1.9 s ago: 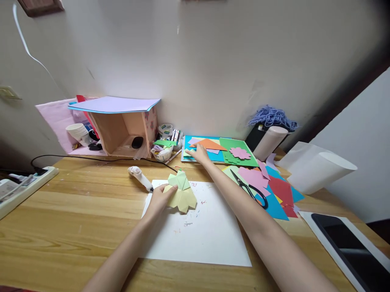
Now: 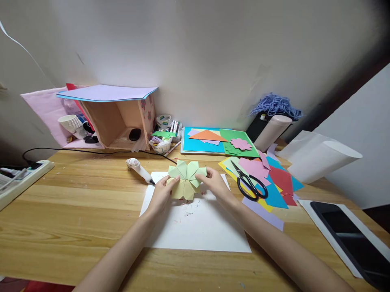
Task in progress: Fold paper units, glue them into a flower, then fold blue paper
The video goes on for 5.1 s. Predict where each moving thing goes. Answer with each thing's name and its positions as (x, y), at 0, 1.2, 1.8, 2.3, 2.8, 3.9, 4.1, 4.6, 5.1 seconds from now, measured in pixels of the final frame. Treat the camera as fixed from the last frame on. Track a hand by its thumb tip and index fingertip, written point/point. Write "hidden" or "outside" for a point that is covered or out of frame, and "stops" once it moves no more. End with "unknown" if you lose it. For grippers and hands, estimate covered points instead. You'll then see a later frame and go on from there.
left hand: (180, 176)/(182, 175) (182, 177)/(182, 175) (183, 178)/(182, 175) (183, 180)/(182, 177) (183, 180)/(186, 178) (185, 181)/(181, 176) (184, 182)/(179, 176) (186, 183)/(182, 177) (188, 188)/(186, 181)
right hand: (197, 175)/(197, 176) (194, 181)/(191, 180) (194, 180)/(191, 180) (190, 187)/(189, 180) (192, 192)/(190, 184) (191, 186)/(191, 177) (192, 184)/(193, 175) (193, 189)/(187, 174) (191, 193)/(187, 185)

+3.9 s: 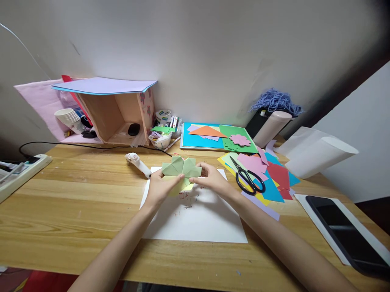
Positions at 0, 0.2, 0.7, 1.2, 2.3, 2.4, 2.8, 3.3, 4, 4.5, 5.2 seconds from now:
light green origami petal unit: (191, 169) (191, 168) (194, 170) (197, 174) (190, 165) (194, 163) (193, 163) (195, 166) (194, 168) (193, 174) (194, 181)
right hand: (190, 180)/(190, 171) (191, 178)/(193, 170) (192, 183)/(186, 168) (190, 187)/(186, 179) (189, 183)/(185, 169) (190, 180)/(187, 166) (189, 181)/(189, 165) (188, 178)/(187, 168) (192, 173)/(189, 174) (192, 174)/(192, 177) (191, 177)/(188, 178)

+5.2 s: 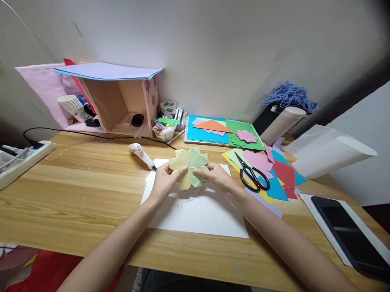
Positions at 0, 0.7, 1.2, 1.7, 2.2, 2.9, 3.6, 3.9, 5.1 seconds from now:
right hand: (195, 171)/(191, 171) (193, 174)/(189, 172) (194, 172)/(190, 168) (193, 172)/(190, 168) (194, 173)/(192, 166) (198, 166)/(199, 166) (200, 173)/(203, 174) (199, 168)/(205, 172) (196, 171)/(195, 172)

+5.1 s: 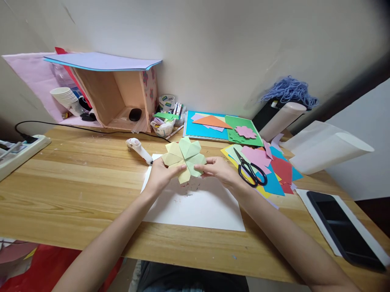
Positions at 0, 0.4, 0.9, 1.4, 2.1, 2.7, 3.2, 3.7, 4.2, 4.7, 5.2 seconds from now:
yellow and green origami flower: (183, 160) (180, 156) (181, 156) (180, 157) (180, 158) (187, 165) (187, 164) (186, 163) (188, 168) (189, 170) (190, 166)
light green origami petal unit: (195, 165) (191, 157) (193, 158) (192, 160) (191, 164) (192, 177) (192, 178) (189, 176) (189, 183) (191, 186) (192, 179)
left hand: (187, 166)/(185, 157) (182, 160)/(179, 153) (184, 161)/(180, 153) (182, 160)/(177, 151) (186, 163)/(180, 154) (187, 165)/(180, 157) (188, 165)/(184, 159) (185, 162)/(186, 159) (188, 166)/(189, 163) (192, 168)/(192, 167) (192, 172)/(189, 161)
right hand: (195, 166)/(194, 168) (195, 163)/(198, 167) (194, 164)/(196, 166) (194, 167)/(190, 167) (196, 160)/(193, 159) (197, 163)/(194, 164) (194, 167)/(192, 163) (192, 165)/(196, 154) (189, 173)/(190, 170) (190, 172)/(193, 172) (194, 166)/(195, 161)

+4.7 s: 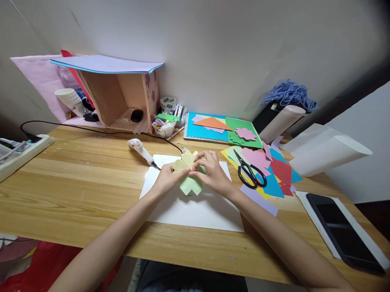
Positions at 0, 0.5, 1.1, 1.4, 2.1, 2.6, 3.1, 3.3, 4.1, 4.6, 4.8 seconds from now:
yellow and green origami flower: (190, 170) (191, 167) (196, 164) (198, 159) (194, 176) (193, 184) (193, 187) (191, 184) (190, 177) stops
light green origami petal unit: (191, 186) (193, 180) (192, 166) (207, 151) (203, 171) (203, 181) (203, 185) (201, 181) (200, 175) (200, 172) (199, 171)
left hand: (192, 169)/(192, 168) (192, 173)/(190, 162) (186, 160)/(192, 164) (179, 153)/(183, 155) (188, 164)/(187, 170) (193, 172)/(190, 170) (194, 175)/(188, 166) (191, 172)/(186, 163) (190, 167)/(182, 158) stops
right hand: (190, 172)/(193, 173) (194, 166)/(195, 162) (201, 163)/(197, 162) (203, 156)/(199, 154) (198, 161)/(198, 165) (194, 169)/(192, 167) (205, 153)/(201, 156) (221, 140)/(219, 141) (194, 168)/(193, 172) (196, 167)/(206, 172) (196, 165)/(201, 169)

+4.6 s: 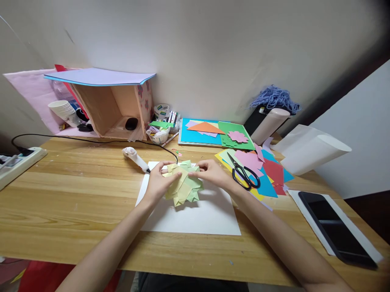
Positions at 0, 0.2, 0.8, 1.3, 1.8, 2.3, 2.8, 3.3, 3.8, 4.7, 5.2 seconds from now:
yellow and green origami flower: (184, 183) (184, 183) (181, 180) (182, 178) (182, 180) (181, 177) (177, 174) (179, 175) (179, 174) (164, 186) (112, 196)
light green origami petal unit: (194, 178) (193, 176) (192, 173) (191, 171) (190, 170) (190, 169) (186, 165) (188, 166) (187, 165) (174, 177) (121, 185)
left hand: (182, 172)/(175, 164) (182, 172)/(174, 164) (181, 170)/(173, 163) (178, 168)/(170, 162) (182, 170)/(174, 163) (176, 167)/(168, 161) (172, 164)/(164, 159) (175, 166)/(167, 159) (173, 165)/(165, 159) (161, 173)/(156, 165) (113, 185)/(103, 176)
right hand: (189, 173)/(199, 177) (189, 170)/(195, 175) (185, 178)/(184, 178) (204, 152)/(205, 153) (185, 177)/(185, 178) (200, 157)/(199, 159) (199, 157)/(201, 158) (191, 178)/(201, 180) (196, 175)/(197, 181) (217, 152)/(214, 153) unknown

